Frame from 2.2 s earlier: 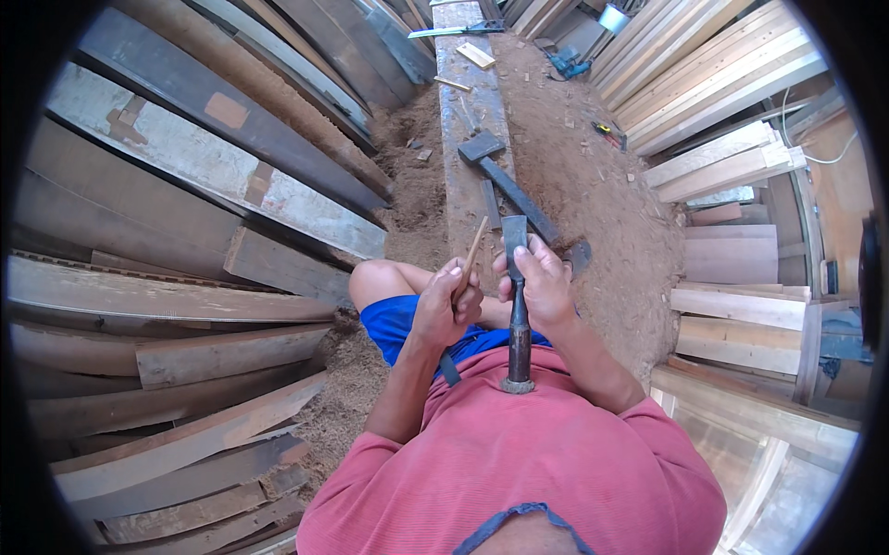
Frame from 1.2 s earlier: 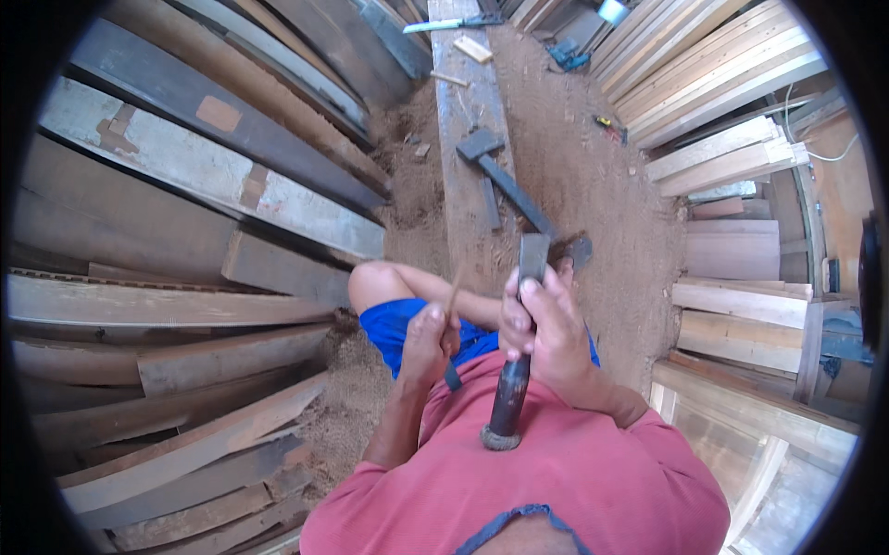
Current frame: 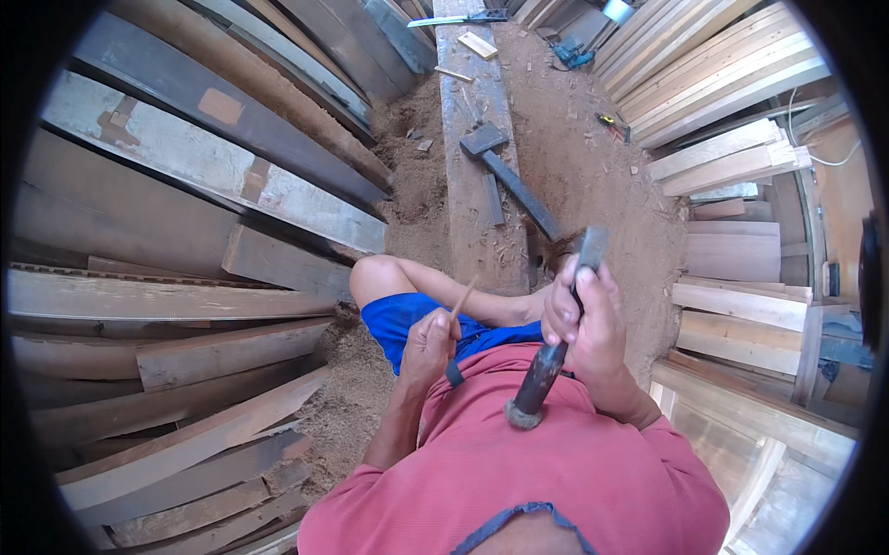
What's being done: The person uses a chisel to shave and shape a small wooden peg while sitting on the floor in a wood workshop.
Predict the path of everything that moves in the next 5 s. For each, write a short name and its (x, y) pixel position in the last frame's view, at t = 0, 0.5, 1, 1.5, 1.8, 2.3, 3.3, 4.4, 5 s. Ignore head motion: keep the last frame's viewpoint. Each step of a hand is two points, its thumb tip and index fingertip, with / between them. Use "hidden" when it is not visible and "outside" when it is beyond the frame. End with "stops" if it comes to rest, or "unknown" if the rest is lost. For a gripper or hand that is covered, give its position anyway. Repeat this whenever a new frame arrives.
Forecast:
steel chisel with dark handle: (560, 333) (537, 282) (523, 294) (513, 305) (529, 281) (483, 349) (536, 288) (490, 347) (484, 346)
thin shaved wooden peg: (458, 305) (485, 279) (476, 268) (471, 240) (485, 276) (471, 245) (487, 282) (479, 238) (453, 243)
left hand: (441, 314)/(456, 336) (463, 281)/(490, 297) (465, 273)/(481, 290) (459, 258)/(459, 265) (476, 275)/(489, 289) (450, 258)/(469, 268) (468, 290)/(483, 312) (453, 265)/(462, 282) (434, 261)/(456, 280)
right hand: (588, 269)/(570, 274) (512, 245)/(511, 246) (528, 234)/(516, 224) (509, 242)/(500, 244) (511, 232)/(509, 231) (471, 287)/(458, 292) (518, 241)/(513, 242) (483, 280)/(470, 291) (477, 277)/(465, 286)

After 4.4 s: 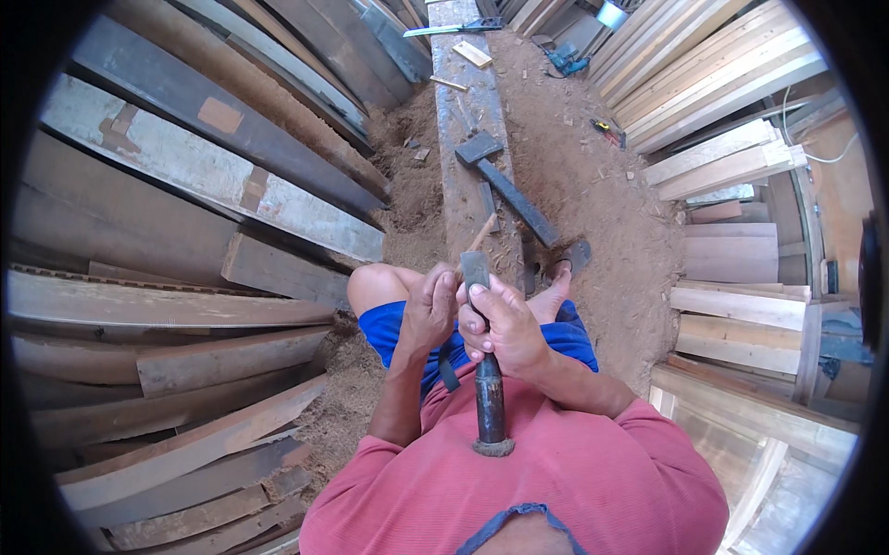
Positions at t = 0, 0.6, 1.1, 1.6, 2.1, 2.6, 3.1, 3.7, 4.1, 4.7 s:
steel chisel with dark handle: (485, 352) (479, 352) (489, 358) (467, 363) (524, 346) (473, 360) (516, 346) (482, 360) (497, 329) (490, 349)
thin shaved wooden peg: (474, 246) (448, 251) (459, 302) (452, 239) (463, 298) (451, 229) (478, 294) (461, 243) (454, 253) (451, 272)
left hand: (448, 273)/(457, 290) (429, 269)/(452, 287) (441, 302)/(450, 326) (427, 258)/(446, 282) (435, 309)/(452, 340) (425, 247)/(446, 270) (447, 304)/(461, 335) (431, 269)/(450, 297) (434, 276)/(450, 301) (432, 294)/(445, 318)
right hand: (477, 287)/(465, 298) (471, 284)/(460, 293) (482, 292)/(470, 306) (448, 309)/(438, 324) (517, 295)/(502, 310) (459, 295)/(449, 305) (521, 299)/(506, 307) (469, 302)/(458, 317) (492, 271)/(481, 280) (483, 296)/(473, 309)

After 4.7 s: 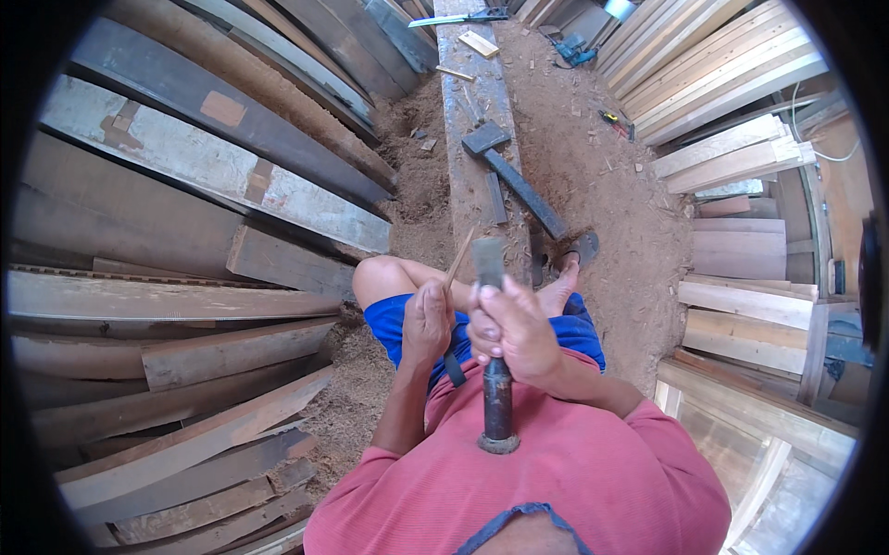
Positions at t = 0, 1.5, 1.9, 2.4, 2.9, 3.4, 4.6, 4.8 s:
steel chisel with dark handle: (495, 343) (504, 315) (494, 352) (529, 286) (538, 280) (505, 330) (536, 271) (536, 274)
thin shaved wooden peg: (456, 264) (464, 261) (460, 283) (478, 282) (487, 272) (471, 240) (498, 267) (501, 256)
left hand: (436, 285)/(449, 310) (459, 272)/(468, 281) (453, 289)/(463, 301) (479, 289)/(483, 290) (467, 278)/(486, 301) (453, 245)/(472, 268) (491, 284)/(505, 289) (486, 276)/(500, 281)
right hand: (488, 288)/(478, 302) (509, 250)/(492, 250) (486, 290)/(474, 299) (498, 253)/(500, 257) (524, 234)/(516, 230) (507, 258)/(491, 268) (512, 232)/(514, 233) (528, 225)/(518, 234)

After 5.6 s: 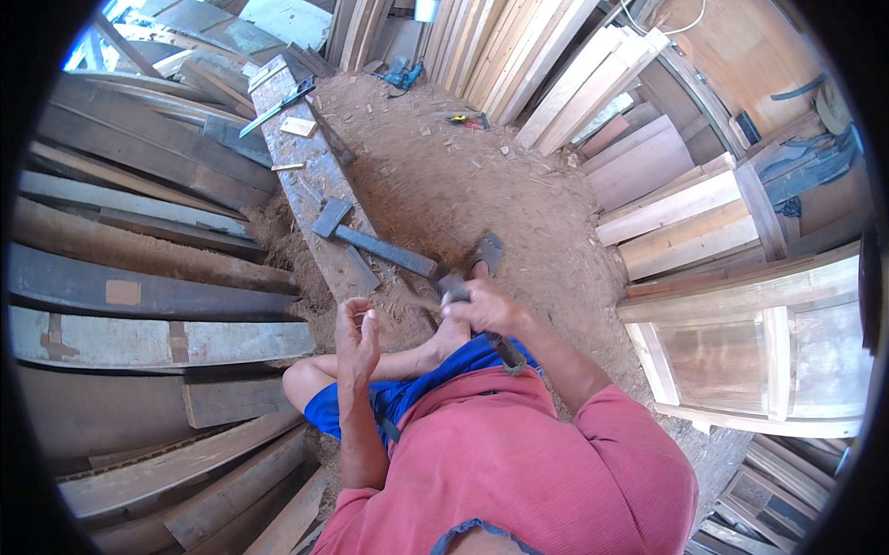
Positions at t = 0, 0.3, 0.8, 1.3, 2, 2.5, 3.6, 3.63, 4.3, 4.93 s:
steel chisel with dark handle: (483, 325) (542, 304) (572, 264) (523, 320) (528, 329) (538, 314) (429, 310) (430, 313) (414, 298) (400, 312)
thin shaved wooden peg: (367, 314) (520, 267) hidden hidden hidden hidden (374, 320) stops
thicker flat wooden peg blank: (361, 269) (361, 269) (361, 269) (361, 269) (361, 269) (361, 278) (317, 349) (316, 352) (347, 330) (330, 336)
left hand: (374, 314)/(372, 309) (395, 337)/(391, 336) (410, 344)/(402, 344) (409, 346)/(401, 345) (374, 294)/(359, 295) (369, 287)/(365, 287) (322, 354)/(331, 345) (321, 355)/(332, 346) (358, 335)/(359, 319) (325, 335)/(343, 329)
right hand: (447, 311)/(453, 315) (522, 275)/(526, 284) (567, 230)/(569, 238) (506, 288)/(513, 292) (512, 315)/(517, 318) (517, 286)/(522, 293) (408, 306)/(415, 299) (414, 309)/(419, 301) (404, 278)/(391, 280) (391, 300)/(384, 276)

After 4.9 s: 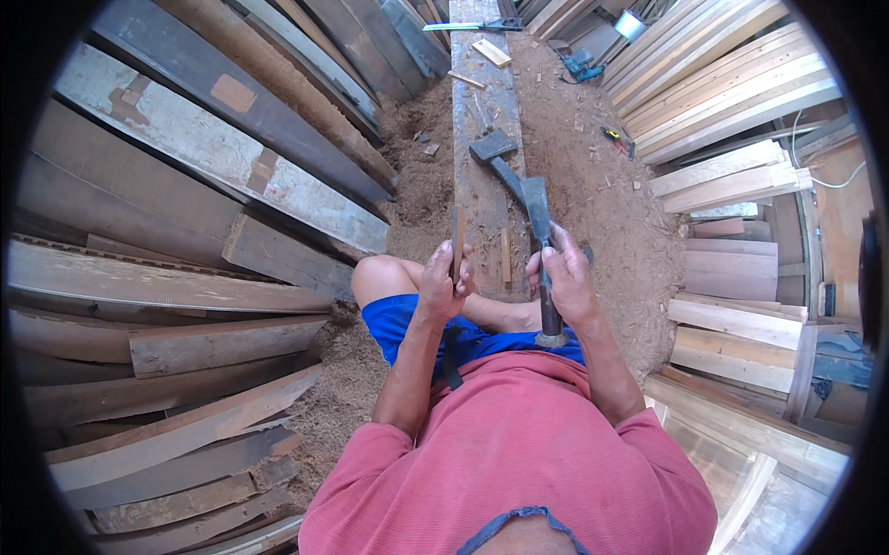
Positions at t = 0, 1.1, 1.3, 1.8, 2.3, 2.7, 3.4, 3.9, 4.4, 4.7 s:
steel chisel with dark handle: (545, 264) (538, 279) (537, 281) (577, 285) (474, 341) (481, 358) (491, 352) (525, 282) (465, 356) (537, 345)
thicker flat wooden peg blank: (458, 247) (469, 250) (463, 243) (477, 256) (456, 222) (461, 235) (470, 271) (482, 281) (450, 236) (466, 340)
left hand: (444, 244)/(465, 249) (460, 247)/(478, 248) (455, 239)/(473, 243) (471, 245)/(488, 252) (434, 229)/(456, 250) (446, 262)/(470, 286) (453, 295)/(467, 314) (460, 287)/(477, 310) (428, 251)/(451, 268) (448, 339)/(454, 355)
right hand: (548, 248)/(546, 224) (538, 252)/(528, 226) (539, 247)/(526, 234) (584, 245)/(572, 236) (467, 286)/(454, 289) (475, 312)/(463, 321) (491, 300)/(481, 309) (503, 249)/(497, 245) (450, 309)/(440, 317) (535, 289)/(520, 295)

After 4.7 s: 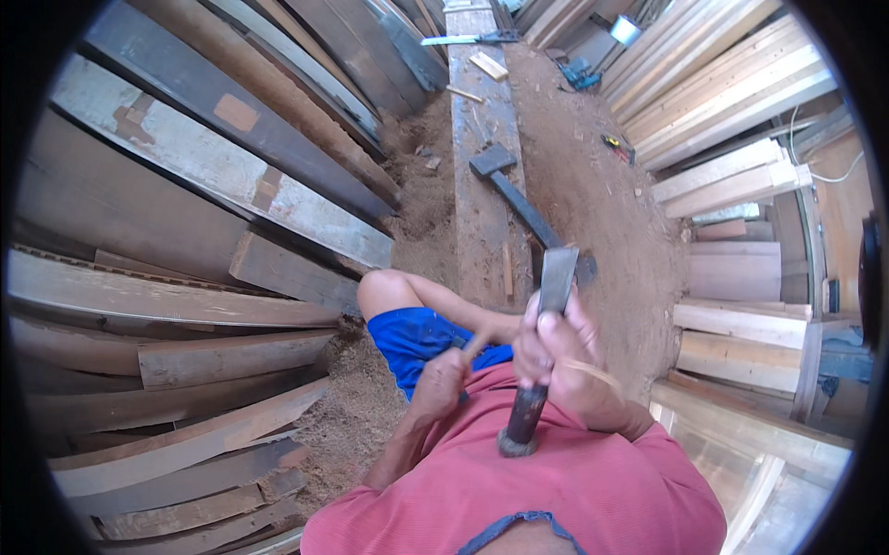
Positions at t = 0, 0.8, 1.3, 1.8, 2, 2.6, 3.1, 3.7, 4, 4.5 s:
steel chisel with dark handle: (539, 354) (465, 357) (522, 317) (489, 333) (464, 366) (509, 329) (526, 352) (521, 298) (495, 320) (458, 364)
thicker flat wooden peg blank: (471, 350) (457, 238) (458, 313) (454, 270) (453, 262) (437, 292) (456, 345) (452, 278) (435, 258) (437, 248)
left hand: (453, 348)/(460, 364) (439, 253)/(455, 270) (449, 331)/(454, 340) (444, 270)/(464, 285) (435, 282)/(452, 283) (428, 295)/(447, 305) (447, 340)/(455, 353) (431, 287)/(438, 278) (432, 264)/(449, 257) (419, 258)/(439, 274)
right hand: (537, 300)/(522, 306) (461, 300)/(451, 304) (508, 276)/(502, 277) (486, 278)/(474, 279) (450, 318)/(440, 325) (510, 277)/(499, 282) (521, 293)/(508, 302) (496, 269)/(489, 261) (485, 281)/(473, 275) (443, 311)/(433, 316)

